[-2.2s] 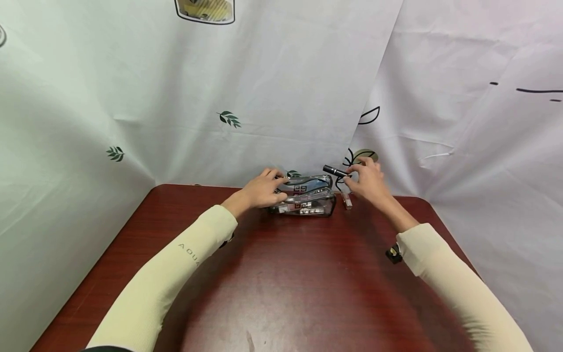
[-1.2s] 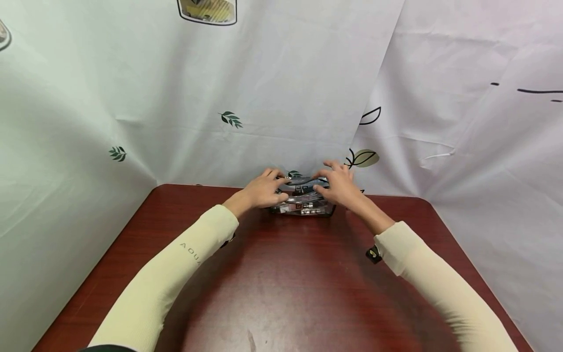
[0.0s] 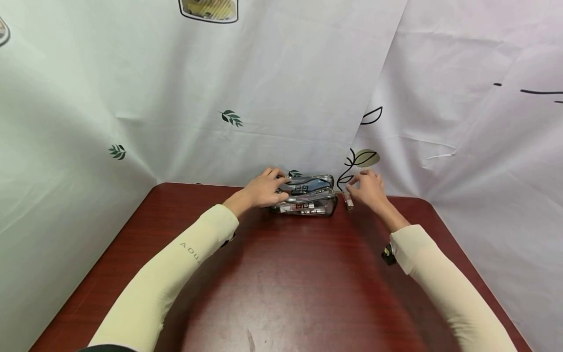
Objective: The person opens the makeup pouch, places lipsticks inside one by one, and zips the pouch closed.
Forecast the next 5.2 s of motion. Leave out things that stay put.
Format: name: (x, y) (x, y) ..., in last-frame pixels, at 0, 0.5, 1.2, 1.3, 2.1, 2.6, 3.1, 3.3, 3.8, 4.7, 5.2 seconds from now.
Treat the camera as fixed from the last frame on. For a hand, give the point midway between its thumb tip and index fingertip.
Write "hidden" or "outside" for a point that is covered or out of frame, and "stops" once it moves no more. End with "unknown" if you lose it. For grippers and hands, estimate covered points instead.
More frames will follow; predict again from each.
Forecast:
pink lip gloss tube: (348, 200) (347, 200) (348, 196) (348, 192) (340, 165) (317, 171) (304, 182) hidden hidden hidden hidden
right hand: (347, 186) (350, 204) (351, 202) (351, 198) (345, 173) (323, 177) (309, 183) (309, 185) (312, 184) (327, 180) (337, 190)

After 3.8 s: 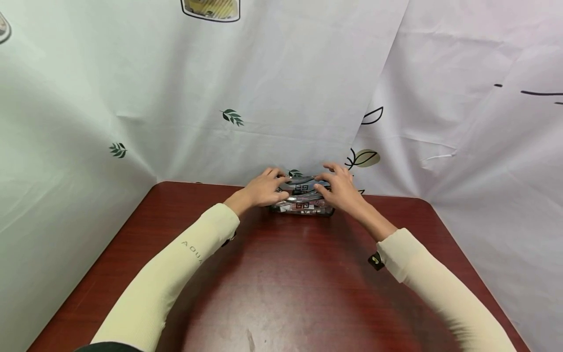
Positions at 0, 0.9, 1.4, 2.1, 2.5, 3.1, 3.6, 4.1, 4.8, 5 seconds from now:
left hand: (285, 186) (284, 186) (287, 185) (296, 185) stops
right hand: (312, 183) (328, 179) (337, 190) (334, 198) (334, 203) (332, 206) (335, 203) (338, 186) (312, 186) (312, 187)

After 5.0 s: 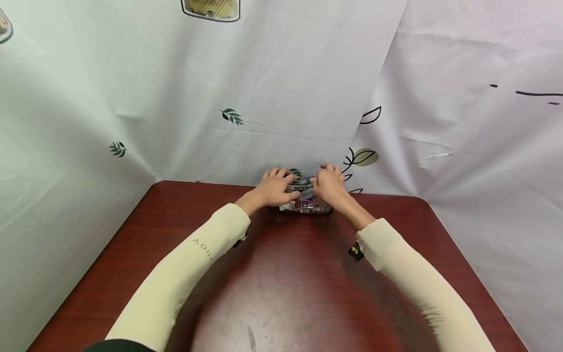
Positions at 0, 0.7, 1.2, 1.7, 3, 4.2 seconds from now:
clear makeup pouch with black trim: (304, 196) (304, 202) (306, 207) (304, 212) (316, 204) (311, 206)
left hand: (295, 185) (285, 198) (293, 201) (299, 203) (293, 205) (289, 200)
right hand: (311, 186) (319, 187) (317, 186) (304, 206) (283, 231) (331, 177)

